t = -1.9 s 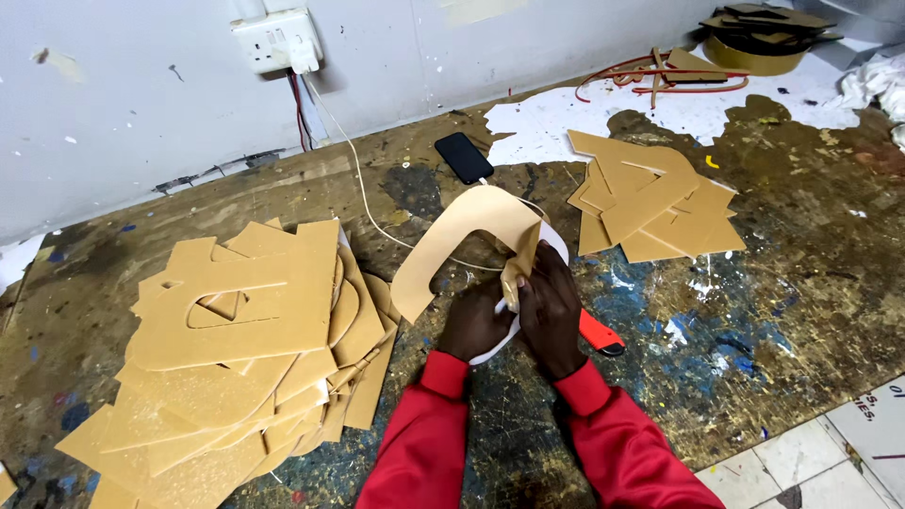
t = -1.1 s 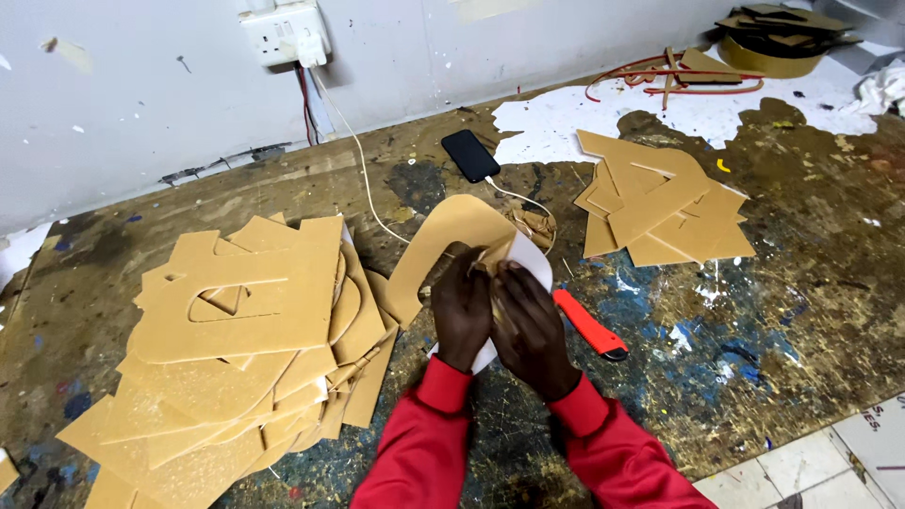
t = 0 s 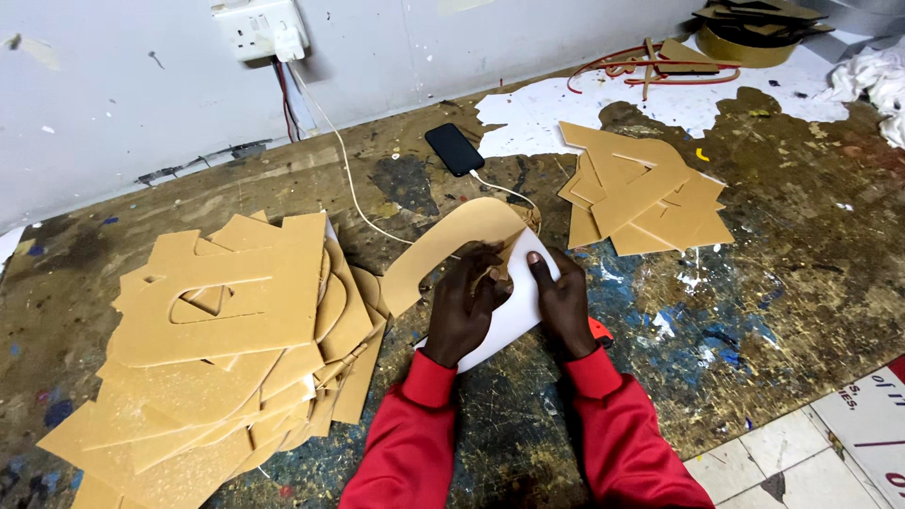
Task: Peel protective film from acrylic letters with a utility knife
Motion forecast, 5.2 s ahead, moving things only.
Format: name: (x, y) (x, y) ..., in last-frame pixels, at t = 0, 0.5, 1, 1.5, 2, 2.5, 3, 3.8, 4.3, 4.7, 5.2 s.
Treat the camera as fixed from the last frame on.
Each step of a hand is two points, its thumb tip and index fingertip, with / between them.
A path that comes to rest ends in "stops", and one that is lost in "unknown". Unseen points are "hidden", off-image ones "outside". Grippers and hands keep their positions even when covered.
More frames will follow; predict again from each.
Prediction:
white acrylic letter C: (519, 294) (532, 276) (535, 260) (525, 263) (531, 267) (542, 260) (569, 246) (553, 276) (604, 242) (609, 242) (581, 250)
large curved brown protective film: (455, 230) (452, 230) (445, 236) (442, 233) (458, 246) (474, 233) (469, 263) (344, 226) (430, 162) (511, 217) (502, 228)
small brown protective film strip: hidden hidden hidden hidden hidden hidden hidden (479, 232) (548, 178) (548, 178) (522, 189)
left hand: (492, 269)/(498, 257) (473, 265)/(488, 257) (366, 253)/(381, 238) (467, 258)/(466, 246) (500, 269)/(503, 260) (508, 270)/(510, 261) (465, 264)/(470, 231) (359, 245)/(292, 220) (434, 191)/(417, 157) (476, 220)/(486, 198) (478, 238)/(475, 215)
right hand: (529, 251)/(523, 258) (549, 244)/(539, 251) (562, 254)/(563, 255) (552, 267)/(552, 269) (534, 243)/(552, 240) (553, 228)/(565, 242) (604, 221)/(605, 239) (565, 232)/(567, 237) (641, 222)/(635, 229) (641, 214)/(636, 223) (612, 220)/(606, 226)

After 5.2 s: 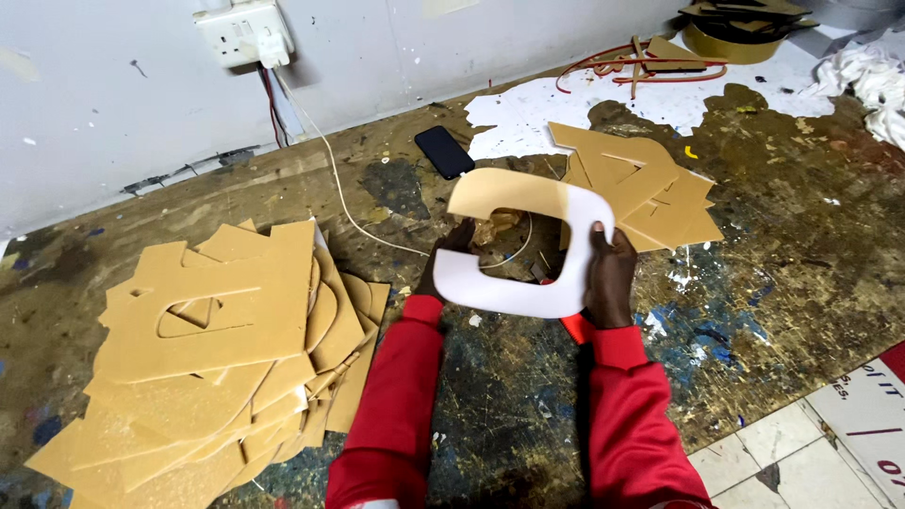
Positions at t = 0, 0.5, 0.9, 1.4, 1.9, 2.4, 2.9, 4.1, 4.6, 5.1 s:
white acrylic letter C: (566, 250) (528, 285) (534, 298) (523, 287) (499, 289) (492, 288) stops
small brown protective film strip: (506, 191) (449, 245) (448, 282) (453, 243) (437, 213) (429, 215) stops
left hand: (464, 239)/(461, 217) (393, 237)/(418, 236) (418, 276)/(452, 269) (434, 283)/(439, 264) (481, 251)/(476, 250) (478, 254)/(473, 255) stops
right hand: (596, 220)/(590, 226) (539, 234)/(538, 241) (530, 246)/(532, 246) (539, 240)/(539, 244) (494, 264)/(507, 244) (484, 271)/(489, 275) (484, 272)/(488, 277) stops

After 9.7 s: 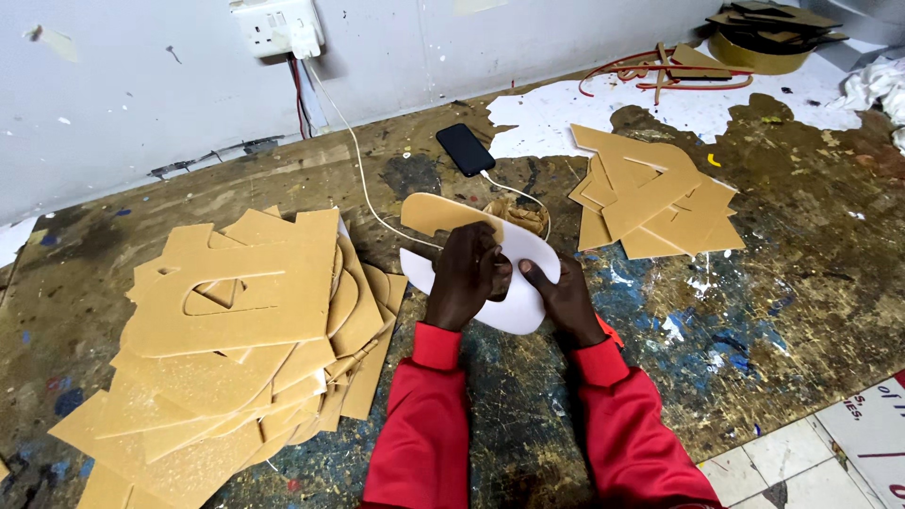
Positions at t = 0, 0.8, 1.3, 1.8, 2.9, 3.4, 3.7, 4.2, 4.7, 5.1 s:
white acrylic letter C: (516, 286) (517, 281) (520, 279) (530, 277) (546, 263) (549, 256) (524, 264) (524, 270) (533, 264) (540, 260)
small brown protective film strip: (450, 215) (448, 213) (445, 212) (445, 207) (456, 191) (454, 190) (415, 218) (409, 220) (424, 218) (438, 212)
left hand: (494, 246)/(490, 237) (483, 240)/(480, 237) (478, 240)/(472, 236) (471, 236)/(461, 234) (460, 234)/(447, 235) (394, 223)/(374, 219) (432, 219)/(393, 209) (421, 222)/(395, 220) (430, 219)/(407, 225) (441, 224)/(425, 234)
right hand: (517, 257)/(514, 273) (515, 250)/(516, 270) (521, 248)/(525, 267) (532, 241)/(538, 254) (564, 228)/(567, 239) (561, 238)/(568, 250) (532, 263)/(543, 269) (536, 247)/(544, 256) (550, 240)/(559, 248) (550, 237)/(561, 240)

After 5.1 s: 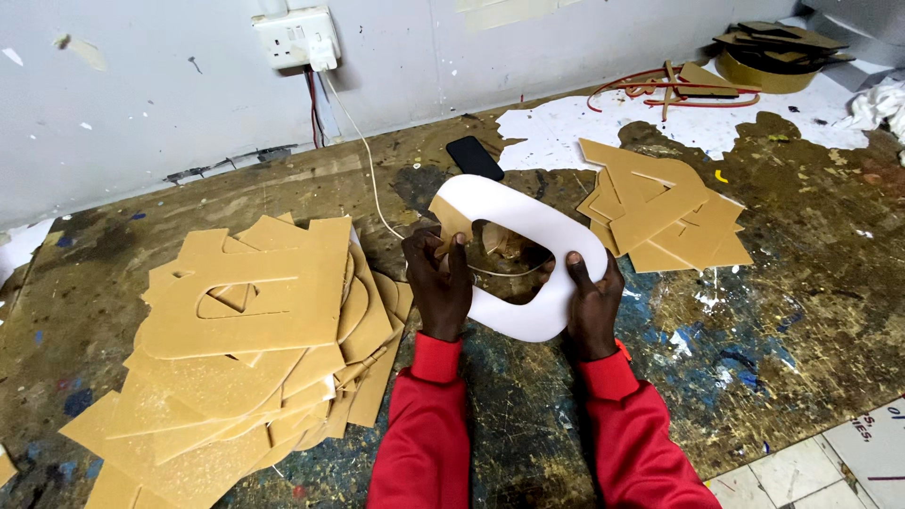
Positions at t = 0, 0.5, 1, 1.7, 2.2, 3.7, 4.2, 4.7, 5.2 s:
white acrylic letter C: (550, 270) (554, 265) (613, 229) (632, 231) (659, 202) (652, 211) stops
small brown protective film strip: (450, 222) (458, 220) (430, 223) (505, 230) (500, 232) hidden hidden hidden hidden
film-covered acrylic letter R: (252, 293) (252, 293) (252, 293) (252, 293) (252, 293) (252, 293) (254, 293) (305, 259) (458, 229)
left hand: (453, 234)/(436, 243) (461, 239)/(448, 252) (437, 236)/(420, 237) (516, 262)/(522, 234) (523, 270)/(519, 240) (428, 280)/(422, 249) (346, 305)/(329, 265) (362, 301)/(343, 266) (392, 275)/(378, 243)
right hand: (560, 248)/(570, 251) (566, 242)/(574, 240) (672, 238)/(681, 234) (689, 240)/(694, 236) (676, 237)/(686, 225) (540, 272)/(535, 265) (533, 275)/(529, 268) (530, 277)/(525, 269) (553, 274)/(533, 241)

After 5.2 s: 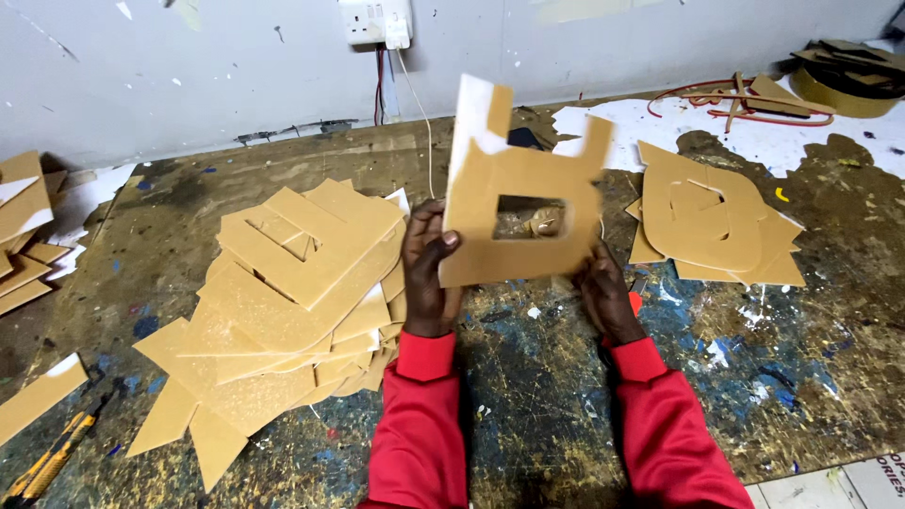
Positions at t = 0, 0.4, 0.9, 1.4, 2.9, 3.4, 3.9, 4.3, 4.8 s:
film-covered acrylic letter R: (520, 198) (570, 211) (579, 223) (567, 241) (566, 246) (569, 248) (570, 241) (568, 244) (552, 236)
left hand: (451, 236)/(440, 206) (478, 221)/(465, 199) (474, 232)/(469, 214) (457, 219)/(463, 216) (487, 244)/(438, 191) (427, 224)/(426, 202) (453, 233)/(452, 206) (468, 234)/(448, 197) (471, 232)/(461, 210)
right hand: (599, 261)/(581, 229) (635, 244)/(629, 224) (647, 252)/(646, 232) (640, 248)/(639, 236) (644, 240)/(639, 238) (647, 238)/(641, 239) (658, 237)/(647, 232) (650, 240)/(642, 235) (621, 248)/(617, 232)

